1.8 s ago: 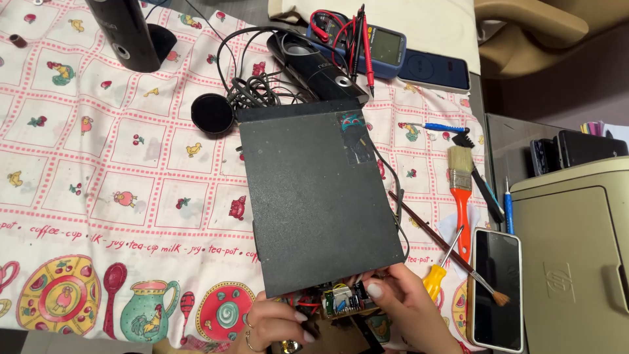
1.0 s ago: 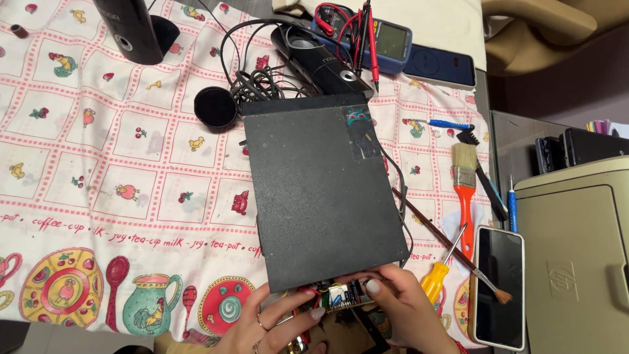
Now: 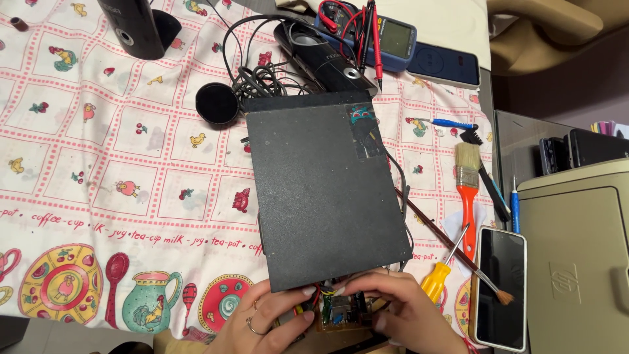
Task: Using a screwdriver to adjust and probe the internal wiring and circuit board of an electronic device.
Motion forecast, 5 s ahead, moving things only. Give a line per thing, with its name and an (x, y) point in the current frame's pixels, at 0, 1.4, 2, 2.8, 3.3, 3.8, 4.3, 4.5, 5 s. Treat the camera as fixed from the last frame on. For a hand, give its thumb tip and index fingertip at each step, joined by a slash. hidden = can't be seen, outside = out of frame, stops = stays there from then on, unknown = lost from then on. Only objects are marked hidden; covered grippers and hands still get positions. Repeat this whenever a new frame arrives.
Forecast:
small circuit board with wires: (343, 310) (344, 296) (342, 314) (347, 312) (348, 299) (348, 295) (347, 307) (344, 307) (339, 324)
left hand: (307, 332)/(309, 311) (310, 340)/(310, 339) (316, 343)/(299, 340) (318, 342)/(326, 318) (313, 343)/(333, 336) (309, 346)/(329, 336) (313, 330)/(319, 318) (313, 329)/(313, 335) (314, 329)/(310, 335)
right hand: (375, 323)/(341, 295) (367, 290)/(347, 286) (365, 303)/(338, 299) (371, 299)/(352, 297) (374, 278)/(349, 284) (374, 275)/(349, 280) (376, 294)/(352, 296) (371, 297)/(347, 296) (363, 316)/(344, 312)

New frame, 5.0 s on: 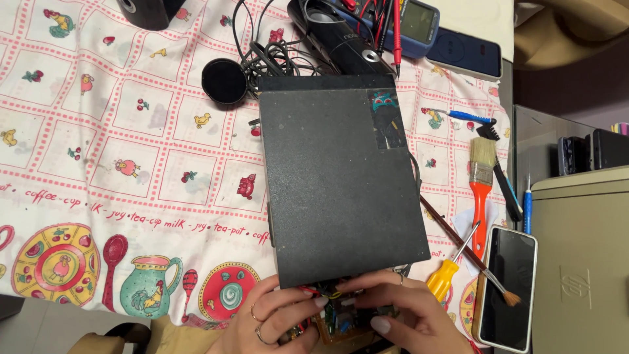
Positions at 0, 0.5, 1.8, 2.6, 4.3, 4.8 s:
small circuit board with wires: (346, 322) (348, 329) (349, 334) (359, 331) (349, 316) (349, 314)
black speaker back panel: (364, 346) hidden hidden (377, 351) (379, 317) (382, 315)
left hand: (319, 325)/(315, 331) (320, 332)/(311, 333) (321, 349)/(317, 342) (328, 351)/(350, 336) (302, 324)/(334, 313) unknown
right hand: (373, 315)/(352, 309) (374, 320)/(358, 321) (371, 332)/(367, 325) outside/(372, 319) (409, 299)/(372, 295) (410, 295)/(367, 295)

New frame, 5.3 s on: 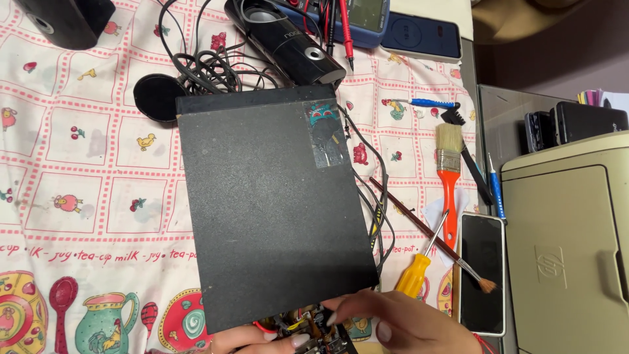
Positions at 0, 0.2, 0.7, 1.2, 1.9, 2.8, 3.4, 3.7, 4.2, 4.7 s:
small circuit board with wires: (316, 333) (314, 333) (319, 333) (319, 336) (325, 336) (302, 328) hidden hidden hidden hidden
black speaker back panel: (342, 340) (342, 341) (340, 341) (341, 344) (345, 344) (307, 348) (292, 325) (292, 328) stops
right hand: (374, 322)/(336, 319) (373, 331)/(341, 325) (347, 343)/(351, 307) (347, 348)/(385, 294) (349, 347)/(357, 291) (355, 333)/(338, 294) (332, 296)/(347, 292) (330, 295)/(353, 296) (331, 300)/(350, 302) (332, 299)/(347, 301)

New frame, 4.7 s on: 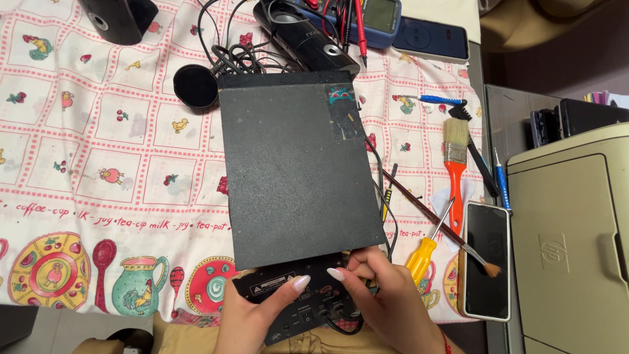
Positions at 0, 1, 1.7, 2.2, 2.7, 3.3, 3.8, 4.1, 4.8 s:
yellow-handled screwdriver: (428, 246) (428, 246) (427, 252) (512, 210) (518, 212) (512, 271) (422, 309) (418, 313) (411, 322)
small black screw: hidden hidden hidden (421, 198) (423, 202) (391, 254) (316, 263) (319, 263) (321, 265)
left hand: (304, 280)/(295, 279) (307, 280)/(299, 269) (306, 279)/(298, 272) (306, 277)/(296, 266) (306, 278)/(298, 262) (308, 273)/(298, 261) (305, 269)/(267, 234) (307, 271)/(269, 235) (308, 272)/(293, 247)
right hand: (341, 274)/(354, 277) (444, 206)/(443, 201) (433, 268)/(420, 250) (496, 199)/(501, 207) (503, 204)/(509, 206) (499, 267)/(504, 255) (407, 301)/(424, 294) (405, 305)/(424, 299) (398, 313)/(419, 309)

